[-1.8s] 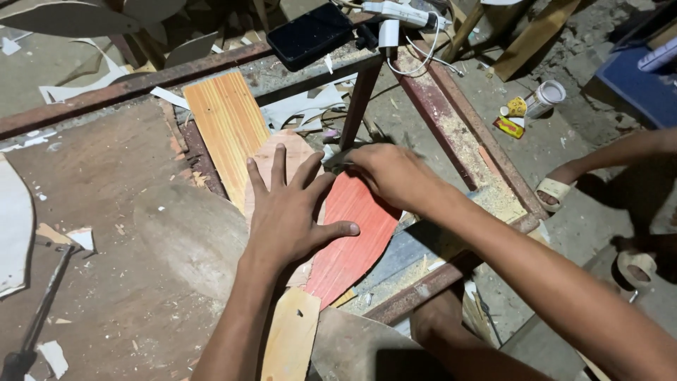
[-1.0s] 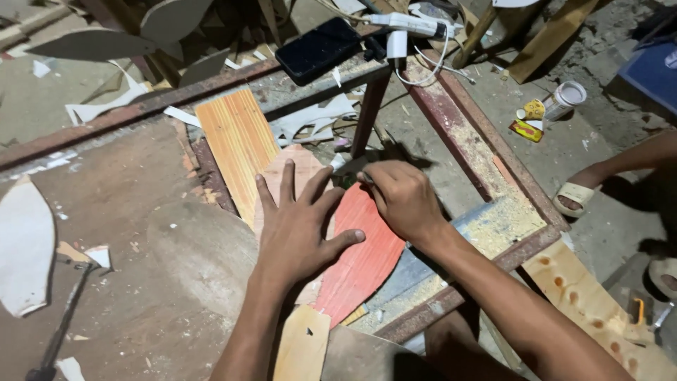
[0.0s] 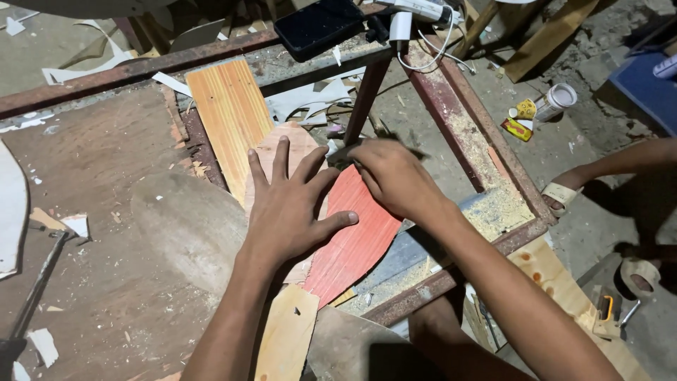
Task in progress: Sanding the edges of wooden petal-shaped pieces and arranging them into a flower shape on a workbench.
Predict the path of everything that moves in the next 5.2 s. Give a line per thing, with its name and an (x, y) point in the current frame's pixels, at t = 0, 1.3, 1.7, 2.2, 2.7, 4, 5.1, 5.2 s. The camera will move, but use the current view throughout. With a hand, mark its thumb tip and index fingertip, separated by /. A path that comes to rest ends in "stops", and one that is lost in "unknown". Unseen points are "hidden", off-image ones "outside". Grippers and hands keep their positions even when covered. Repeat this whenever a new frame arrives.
dark folded sandpaper: (345, 156) (348, 159) (380, 164) (356, 160) (359, 165) (419, 159) (577, 288) (553, 302)
right hand: (362, 165)/(349, 155) (384, 174)/(357, 158) (393, 169)/(368, 158) (376, 167)/(354, 162) (380, 167)/(358, 163) (427, 162)/(414, 159) (590, 290)/(569, 291) (583, 301)/(556, 313)

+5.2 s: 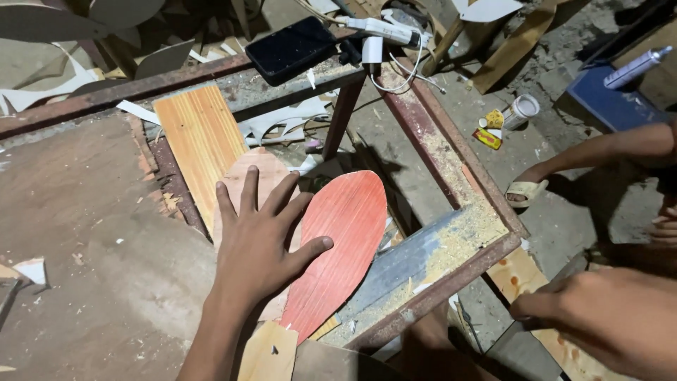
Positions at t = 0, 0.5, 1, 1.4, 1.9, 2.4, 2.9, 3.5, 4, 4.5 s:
dark folded sandpaper: (529, 317) (553, 330) (519, 324) (440, 267) (359, 202) (238, 151) (236, 143) (220, 159) (214, 165) (216, 164)
left hand: (333, 241)/(312, 201) (334, 239)/(314, 199) (238, 193)/(218, 169) (217, 194)/(212, 187) (210, 192)/(209, 194) (212, 193)/(214, 186) (209, 197)/(183, 187) (209, 195)/(185, 192) (231, 204)/(180, 196) (230, 206)/(176, 194)
right hand: (556, 316)/(532, 327) (555, 326)/(566, 339) (529, 325)/(540, 334) (440, 286)/(451, 288) (369, 215)/(361, 210) (235, 158)/(248, 156) (229, 170)/(245, 161) (218, 170)/(229, 159) (213, 175)/(224, 162) (217, 168)/(227, 152)

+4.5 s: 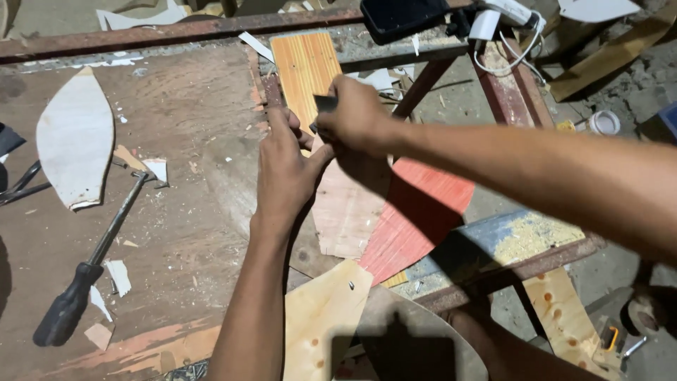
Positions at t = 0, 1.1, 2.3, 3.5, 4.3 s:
dark folded sandpaper: (324, 110) (375, 75) (337, 111) (388, 112) (369, 100)
left hand: (337, 150)/(296, 128) (334, 140)/(331, 110) (333, 141)/(322, 116) stops
right hand: (324, 114)/(336, 101) (360, 61)/(372, 59) (347, 102)/(340, 106) (395, 138)/(398, 139) (381, 114)/(382, 124)

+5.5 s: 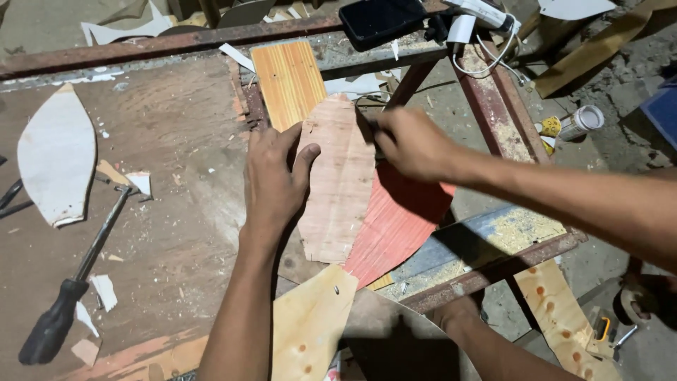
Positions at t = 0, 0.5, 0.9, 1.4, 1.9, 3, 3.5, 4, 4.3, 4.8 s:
dark folded sandpaper: (367, 126) (375, 123) (406, 202) (403, 227) stops
left hand: (317, 146)/(301, 129) (320, 150)/(302, 129) (350, 138)/(345, 103) (354, 129)/(353, 126) (367, 134)/(365, 122) (343, 123)/(338, 126) (357, 135)/(363, 119) (322, 118)/(319, 97) (343, 127)/(345, 122) (342, 127)/(343, 124)
right hand: (369, 140)/(367, 149) (383, 144)/(377, 149) (429, 204)/(401, 198) (438, 228)/(411, 216) (442, 237)/(415, 220) (433, 241)/(413, 222) stops

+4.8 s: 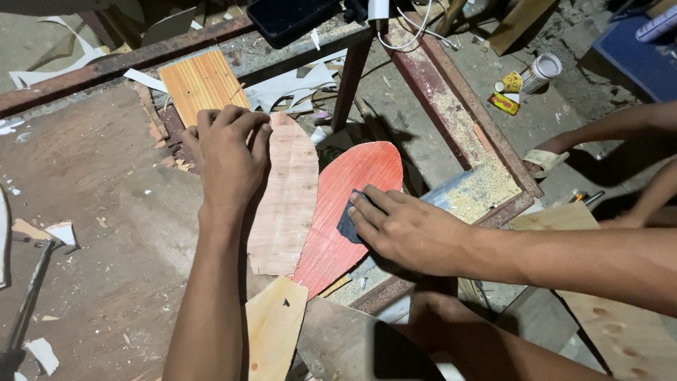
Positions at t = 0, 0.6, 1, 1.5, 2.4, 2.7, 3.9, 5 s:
left hand: (267, 130)/(269, 127) (269, 128)/(267, 126) (269, 129)/(266, 128) (270, 129)/(268, 128) (255, 127)/(264, 119) (229, 127)/(235, 106) (239, 138)/(235, 144) (238, 145)/(240, 150)

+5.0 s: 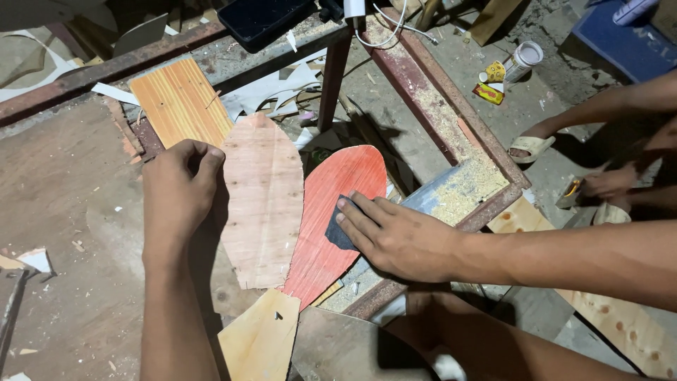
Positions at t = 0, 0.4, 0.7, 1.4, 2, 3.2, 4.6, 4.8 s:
dark folded sandpaper: (338, 228) (338, 227) (324, 185) (274, 117) (240, 108) (260, 112) (293, 197) (291, 196)
left hand: (215, 155)/(218, 160) (220, 152)/(218, 160) (268, 155)/(228, 131) (277, 149)/(227, 119) (266, 148)/(226, 120) (265, 149)/(222, 121) (262, 144)/(222, 123) (262, 144)/(222, 123)
right hand: (367, 241)/(342, 220) (365, 241)/(342, 221) (339, 186)/(336, 183) (281, 127)/(279, 139) (251, 106)/(247, 122) (267, 121)/(264, 134) (278, 195)/(282, 203) (275, 191)/(280, 199)

